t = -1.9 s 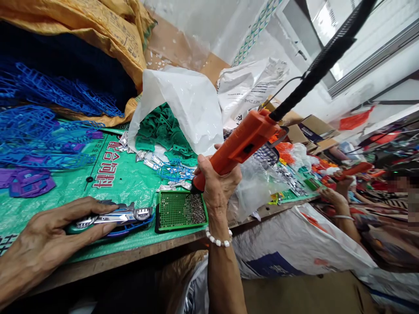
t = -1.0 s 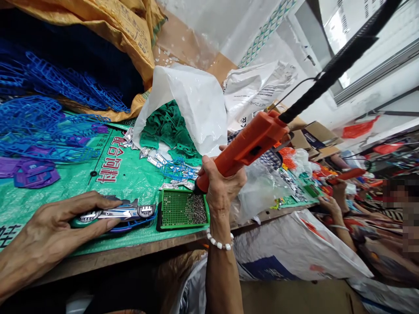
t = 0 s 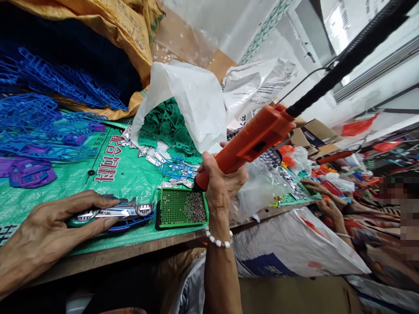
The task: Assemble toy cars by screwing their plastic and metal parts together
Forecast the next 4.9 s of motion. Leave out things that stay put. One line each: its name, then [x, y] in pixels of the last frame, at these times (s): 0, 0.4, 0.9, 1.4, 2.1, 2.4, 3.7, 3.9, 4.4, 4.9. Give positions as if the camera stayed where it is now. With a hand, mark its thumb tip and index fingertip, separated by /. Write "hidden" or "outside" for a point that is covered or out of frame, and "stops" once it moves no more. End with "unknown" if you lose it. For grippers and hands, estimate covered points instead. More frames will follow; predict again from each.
orange electric screwdriver: [245, 145] [243, 145] [241, 144] [240, 143] [242, 143] [245, 143] [162, 100] [165, 99] [161, 113] [159, 115]
left hand: [116, 217]/[111, 204] [115, 218]/[112, 205] [114, 219]/[111, 205] [114, 218]/[111, 204] [117, 217]/[111, 205] [117, 216]/[115, 206] [118, 212]/[128, 207] stops
right hand: [204, 151]/[218, 154] [204, 152]/[218, 153] [203, 151]/[217, 150] [201, 151]/[213, 154] [203, 151]/[216, 154] [204, 150]/[216, 154] [115, 121]/[136, 101] [115, 122]/[139, 112] [120, 132]/[138, 104] [115, 132]/[143, 105]

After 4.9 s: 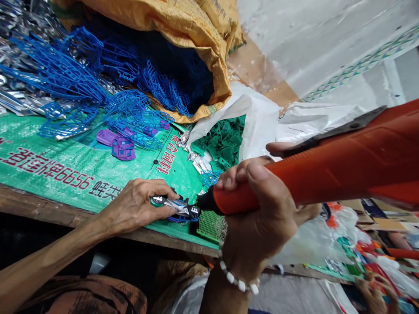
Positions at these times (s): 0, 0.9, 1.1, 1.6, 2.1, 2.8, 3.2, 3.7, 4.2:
orange electric screwdriver: [316, 171] [331, 207] [331, 211] [317, 212] [315, 207] [332, 204] [321, 206] [314, 205] [314, 203]
left hand: [176, 206]/[180, 203] [176, 208]/[172, 197] [174, 208]/[171, 196] [176, 209]/[173, 198] stops
right hand: [251, 161]/[279, 148] [272, 190]/[289, 184] [267, 195]/[283, 188] [259, 195]/[266, 191] [259, 194]/[274, 188] [268, 192]/[284, 187] [266, 193]/[281, 190] [264, 192]/[280, 189] [261, 190]/[280, 183]

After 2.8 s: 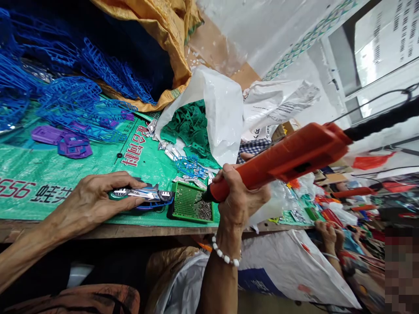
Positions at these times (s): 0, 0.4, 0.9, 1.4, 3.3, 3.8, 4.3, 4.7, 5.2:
blue and chrome toy car: [141, 197] [141, 197] [141, 198] [141, 197] [147, 196] [149, 197] [148, 197] [149, 196] [124, 193]
left hand: [144, 197]/[144, 190] [143, 196]/[144, 190] [142, 195]/[145, 190] [143, 196]/[144, 189] [145, 195]/[151, 190] [147, 196]/[150, 190] [147, 196]/[150, 192] [147, 196]/[151, 193] [117, 183]/[122, 184]

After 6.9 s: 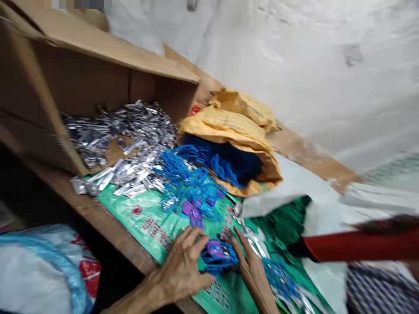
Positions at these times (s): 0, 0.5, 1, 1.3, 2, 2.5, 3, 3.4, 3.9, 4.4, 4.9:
blue and chrome toy car: [219, 256] [212, 256] [206, 256] [212, 253] [210, 267] [215, 268] [218, 270] [217, 269] [217, 271] stops
chrome side panel: hidden [157, 186] [172, 182] [223, 241] [217, 269] [217, 274] [220, 273] [220, 270] [220, 274] [216, 273] [213, 278]
right hand: [234, 236]/[230, 225] [159, 189]/[155, 191] [168, 185]/[164, 176] [226, 236]/[230, 232] [225, 269]/[225, 266] [221, 273]/[222, 268] [221, 275]/[214, 267] [214, 275]/[211, 269] [215, 275]/[212, 269] [214, 274]/[209, 266] [218, 284]/[213, 265]

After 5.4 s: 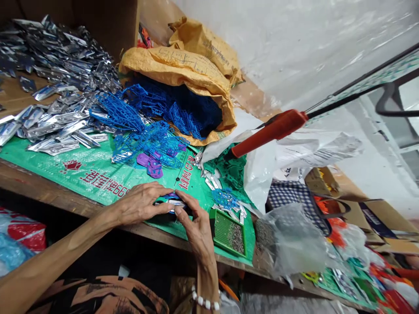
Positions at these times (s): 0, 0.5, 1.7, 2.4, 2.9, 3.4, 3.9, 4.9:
orange electric screwdriver: [268, 133] [268, 133] [268, 133] [309, 155] [332, 223] [325, 224] [321, 221] [342, 226]
blue and chrome toy car: [172, 205] [166, 204] [193, 218] [192, 219] [191, 219] [188, 218] [190, 218] [195, 220]
chrome side panel: [175, 204] [171, 205] [193, 220] [193, 220] [191, 220] [188, 219] [190, 219] [196, 220]
left hand: [174, 205]/[177, 197] [172, 200]/[175, 195] [197, 217]/[194, 206] [199, 217]/[193, 206] [197, 217]/[189, 206] [195, 217]/[186, 204] [198, 218]/[188, 205] [200, 217]/[196, 208]
right hand: [176, 206]/[176, 192] [179, 204]/[176, 192] [242, 199]/[242, 189] [270, 160]/[279, 155] [281, 213]/[281, 216] [272, 215]/[272, 217] [269, 214]/[273, 217] [288, 210]/[300, 205]

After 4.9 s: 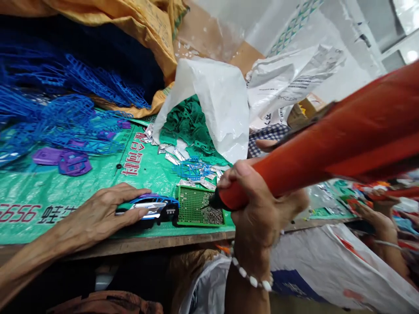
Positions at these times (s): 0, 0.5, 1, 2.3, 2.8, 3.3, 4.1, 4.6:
orange electric screwdriver: [314, 155] hidden [268, 122] hidden hidden [277, 125] [271, 117] [260, 116]
blue and chrome toy car: [148, 209] [154, 206] hidden hidden [152, 203] [154, 201] [151, 205] [151, 204]
chrome side panel: [149, 209] [155, 204] hidden hidden [154, 201] [156, 198] stops
left hand: [148, 204]/[152, 193] [154, 198]/[159, 196] unknown
right hand: [236, 159]/[258, 145] [193, 131]/[202, 109] [183, 135]/[216, 109] [158, 132]/[200, 108] [168, 125]/[208, 94] [182, 134]/[217, 108] [170, 129]/[211, 102] [165, 134]/[203, 110]

